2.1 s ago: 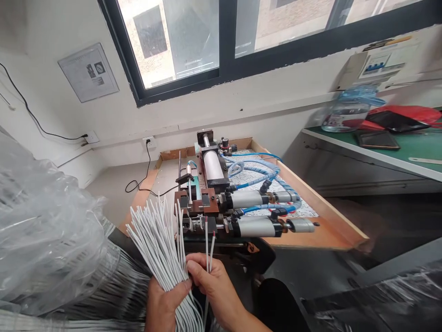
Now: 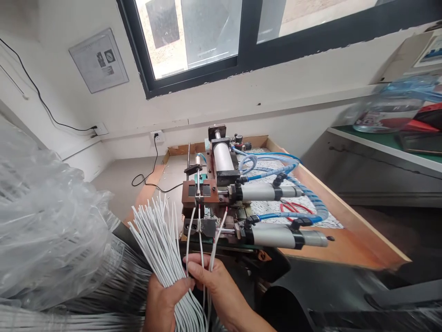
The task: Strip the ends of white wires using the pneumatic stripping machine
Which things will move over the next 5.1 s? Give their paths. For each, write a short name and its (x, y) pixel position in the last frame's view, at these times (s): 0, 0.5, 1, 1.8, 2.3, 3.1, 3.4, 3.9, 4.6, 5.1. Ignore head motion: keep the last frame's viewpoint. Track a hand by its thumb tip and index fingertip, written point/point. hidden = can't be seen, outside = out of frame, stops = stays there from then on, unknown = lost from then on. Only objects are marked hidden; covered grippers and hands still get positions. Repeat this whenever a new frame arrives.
large bundle of white wires: (167, 266) (165, 263) (169, 269) (167, 266) (159, 261) (166, 263) (164, 263) (162, 269) (167, 281) (165, 304)
small bunch of white wires: (207, 260) (221, 258) (213, 261) (215, 261) (219, 251) (217, 256) (221, 255) (229, 270) (245, 312) outside
left hand: (191, 276)/(188, 270) (183, 273)/(180, 266) (189, 279)/(183, 272) (189, 279)/(184, 276) (182, 265)/(174, 258) (191, 273)/(186, 263) (187, 269)/(181, 264) (186, 273)/(180, 268) (193, 290)/(185, 278) (192, 312)/(185, 300)
right hand: (191, 261)/(188, 262) (202, 251)/(197, 259) (193, 257)/(190, 264) (192, 254)/(190, 260) (201, 242)/(199, 243) (196, 251)/(194, 258) (201, 247)/(201, 259) (210, 263)/(202, 269) (234, 321)/outside (300, 297)/(295, 300)

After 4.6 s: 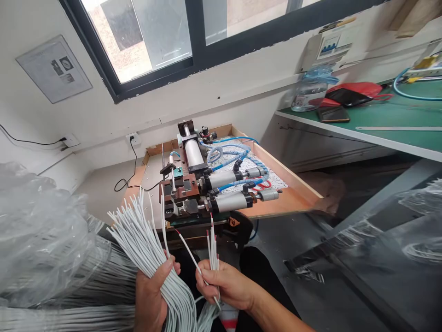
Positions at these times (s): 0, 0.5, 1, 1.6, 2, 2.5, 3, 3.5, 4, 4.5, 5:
large bundle of white wires: (151, 258) (150, 275) (145, 261) (145, 249) (151, 251) (146, 254) (149, 255) (146, 247) (142, 237) (149, 241) (151, 244)
small bunch of white wires: (213, 261) (240, 278) (176, 237) (178, 223) (185, 228) (188, 231) (193, 237) (193, 234) (195, 222) (188, 225) (199, 233)
left hand: (173, 259)/(166, 253) (172, 273)/(167, 267) (167, 260)/(160, 256) (167, 247)/(160, 245) (172, 253)/(167, 250) (168, 253)/(165, 251) (171, 251)/(168, 248) (167, 242)/(162, 239) (161, 232)/(154, 230) (170, 238)/(165, 235) (170, 246)/(169, 246)
right hand: (203, 268)/(201, 284) (231, 228)/(231, 233) (174, 231)/(169, 235) (176, 216)/(173, 224) (173, 225)/(171, 235) (175, 229)/(173, 235) (174, 237)/(172, 244) (176, 231)/(174, 236) (179, 217)/(179, 223) (175, 217)/(172, 225) (181, 230)/(177, 238)

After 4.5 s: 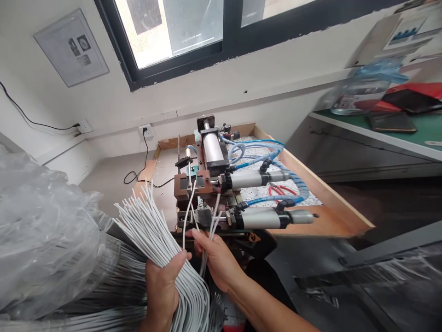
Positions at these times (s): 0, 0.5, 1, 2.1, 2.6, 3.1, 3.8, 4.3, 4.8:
small bunch of white wires: (209, 240) (221, 251) (208, 252) (219, 258) (222, 259) (212, 246) (215, 242) (205, 248) (206, 250)
left hand: (186, 251)/(180, 246) (186, 259)/(183, 258) (192, 267)/(185, 252) (181, 261)/(173, 252) (182, 261)/(173, 253) (189, 266)/(183, 258) (181, 252)/(175, 245) (182, 253)/(179, 246) (188, 251)/(186, 245)
right hand: (194, 228)/(189, 236) (200, 245)/(194, 252) (188, 254)/(187, 260) (200, 257)/(196, 261) (201, 253)/(195, 256) (189, 248)/(187, 251) (197, 233)/(194, 239) (188, 248)/(183, 250) (189, 253)/(189, 257)

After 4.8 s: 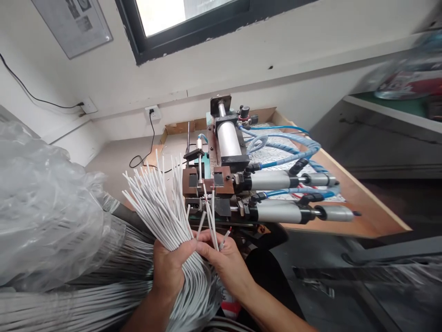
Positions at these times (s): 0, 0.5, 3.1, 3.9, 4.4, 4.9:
large bundle of white wires: (173, 235) (166, 227) (167, 256) (169, 256) (162, 242) (169, 243)
small bunch of white wires: (214, 240) (223, 224) hidden (188, 238) (204, 230) (204, 226)
left hand: (195, 239)/(193, 233) (186, 228)/(183, 223) (185, 249)/(180, 243) (190, 259)/(187, 249) (182, 243)/(176, 241) (192, 244)/(186, 237)
right hand: (196, 241)/(195, 245) (204, 217)/(203, 225) unknown

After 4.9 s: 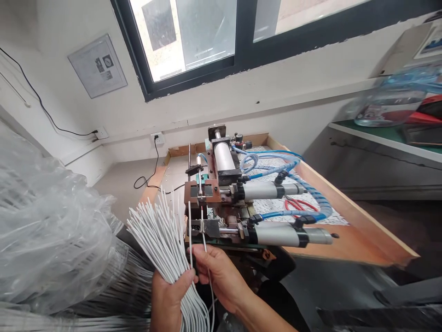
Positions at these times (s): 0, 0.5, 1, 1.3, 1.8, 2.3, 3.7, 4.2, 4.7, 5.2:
large bundle of white wires: (171, 266) (169, 262) (172, 265) (164, 262) (165, 263) (164, 261) (169, 266) (159, 264) (158, 263) (166, 258)
small bunch of white wires: (205, 249) (217, 254) (219, 260) (226, 268) (225, 260) (221, 255) (211, 265) (231, 277) (227, 275) hidden
left hand: (193, 268)/(188, 260) (188, 265)/(185, 262) (196, 272)/(194, 270) (182, 263)/(182, 263) (186, 264)/(182, 264) (185, 264)/(182, 262) (194, 273)/(190, 264) (182, 266)/(176, 259) (178, 256)/(174, 259) (184, 252)/(180, 244)
right hand: (195, 245)/(191, 254) (205, 248)/(204, 263) (196, 258)/(194, 268) (205, 261)/(201, 258) (204, 251)/(200, 257) (202, 247)/(201, 255) (189, 271)/(188, 274) (207, 272)/(201, 268) (206, 269)/(201, 272) (212, 282)/(210, 283)

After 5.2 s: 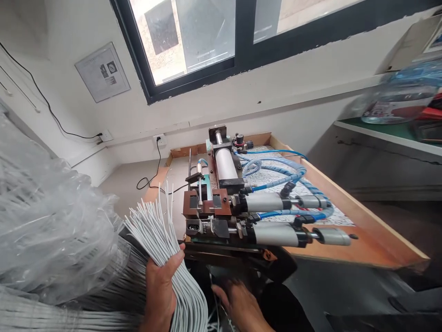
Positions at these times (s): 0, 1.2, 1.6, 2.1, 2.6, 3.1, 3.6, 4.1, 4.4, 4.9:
large bundle of white wires: (166, 255) (169, 249) (165, 256) (171, 264) (180, 293) (179, 308) (178, 301) (165, 290) (166, 276) (166, 247)
small bunch of white wires: hidden (204, 246) (204, 253) (203, 287) hidden hidden hidden hidden hidden (206, 246)
left hand: (183, 250)/(179, 242) (191, 249)/(184, 244) (187, 256)/(181, 252) (191, 261)/(186, 252) (204, 307)/(199, 293) (201, 322)/(198, 316) (202, 319)/(199, 311) (187, 293)/(183, 286) (186, 274)/(181, 267) (183, 245)/(180, 243)
right hand: (211, 280)/(209, 281) (203, 243)/(201, 254) (203, 254)/(198, 262) (208, 299)/(208, 319) (205, 290)/(203, 302) (233, 275)/(228, 283) (204, 298)/(205, 329) (206, 288)/(204, 301) (191, 300)/(188, 297) (204, 251)/(202, 253)

